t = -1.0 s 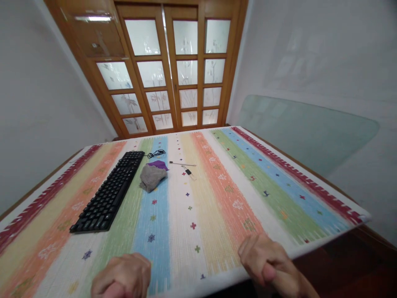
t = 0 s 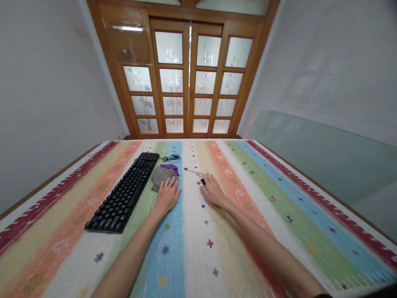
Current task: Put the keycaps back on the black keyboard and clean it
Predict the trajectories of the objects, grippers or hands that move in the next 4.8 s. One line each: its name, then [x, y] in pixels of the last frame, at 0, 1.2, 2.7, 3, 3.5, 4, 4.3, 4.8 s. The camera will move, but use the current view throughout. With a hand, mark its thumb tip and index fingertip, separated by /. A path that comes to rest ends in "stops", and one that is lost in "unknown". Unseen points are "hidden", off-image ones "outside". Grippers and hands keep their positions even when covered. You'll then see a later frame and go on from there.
black wire keycap puller: [203, 182] [194, 175] stops
thin small cleaning brush: [194, 171] [184, 170] stops
left hand: [179, 189]/[178, 182] [171, 187]/[174, 177] [191, 213]/[195, 200] [192, 217]/[196, 202] stops
right hand: [202, 187]/[200, 178] [221, 188]/[221, 194] [221, 214]/[215, 203] stops

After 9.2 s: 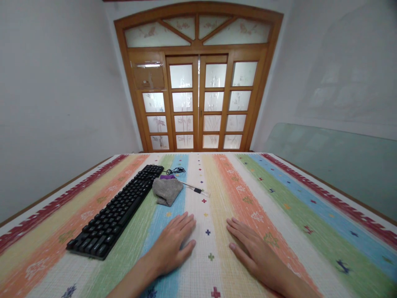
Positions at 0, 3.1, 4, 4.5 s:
black wired keyboard: [123, 206] hidden [153, 193] [192, 226]
right hand: [230, 246]/[224, 227] [230, 246]/[224, 227] [243, 186]/[219, 180] [243, 196]/[242, 186]

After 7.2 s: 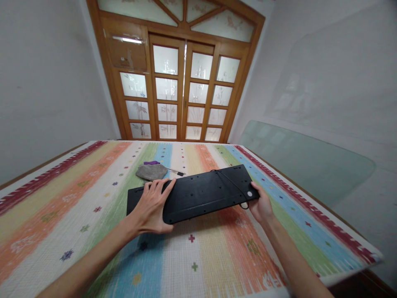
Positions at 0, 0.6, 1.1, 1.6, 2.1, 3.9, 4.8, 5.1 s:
black wired keyboard: [195, 196] [194, 196] [192, 195] [192, 196] [185, 196] [186, 192] [190, 205] [188, 203]
right hand: [250, 183]/[246, 181] [202, 219]/[206, 190] [198, 214]/[200, 188] [198, 215]/[198, 191] [224, 206]/[227, 181] [253, 159]/[248, 166] [234, 190]/[231, 192] [230, 192]/[228, 191]

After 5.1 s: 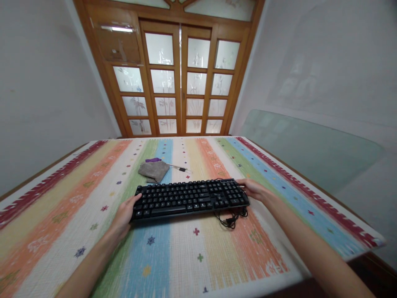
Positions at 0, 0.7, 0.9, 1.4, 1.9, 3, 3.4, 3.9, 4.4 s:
left hand: [143, 195]/[144, 195] [142, 195]/[142, 196] [146, 199]/[142, 195] [153, 219]/[144, 197] [159, 218]/[148, 198] [157, 215]/[147, 188] [159, 215]/[149, 189] [159, 217]/[150, 191] [159, 217]/[151, 192]
right hand: [233, 185]/[231, 185] [224, 175]/[227, 177] [229, 177]/[229, 178] [241, 198]/[241, 193] [253, 185]/[250, 184] [236, 182]/[238, 189] [236, 182]/[240, 190] [236, 183]/[241, 191] [238, 185]/[239, 191]

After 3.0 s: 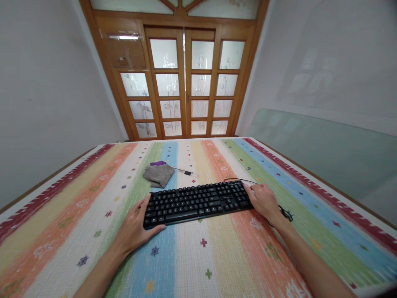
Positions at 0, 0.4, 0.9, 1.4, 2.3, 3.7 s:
thin small cleaning brush: [179, 170] [179, 170] [179, 170] [179, 170] [179, 170] [164, 192]
left hand: [162, 222]/[152, 193] [164, 222]/[154, 194] [164, 223]/[155, 196] [164, 224]/[155, 197] [157, 215]/[153, 199] [155, 213]/[149, 199]
right hand: [246, 186]/[249, 195] [246, 186]/[251, 195] [246, 187]/[251, 196] [248, 190]/[250, 196] [182, 169]/[184, 170] [174, 189]/[171, 192]

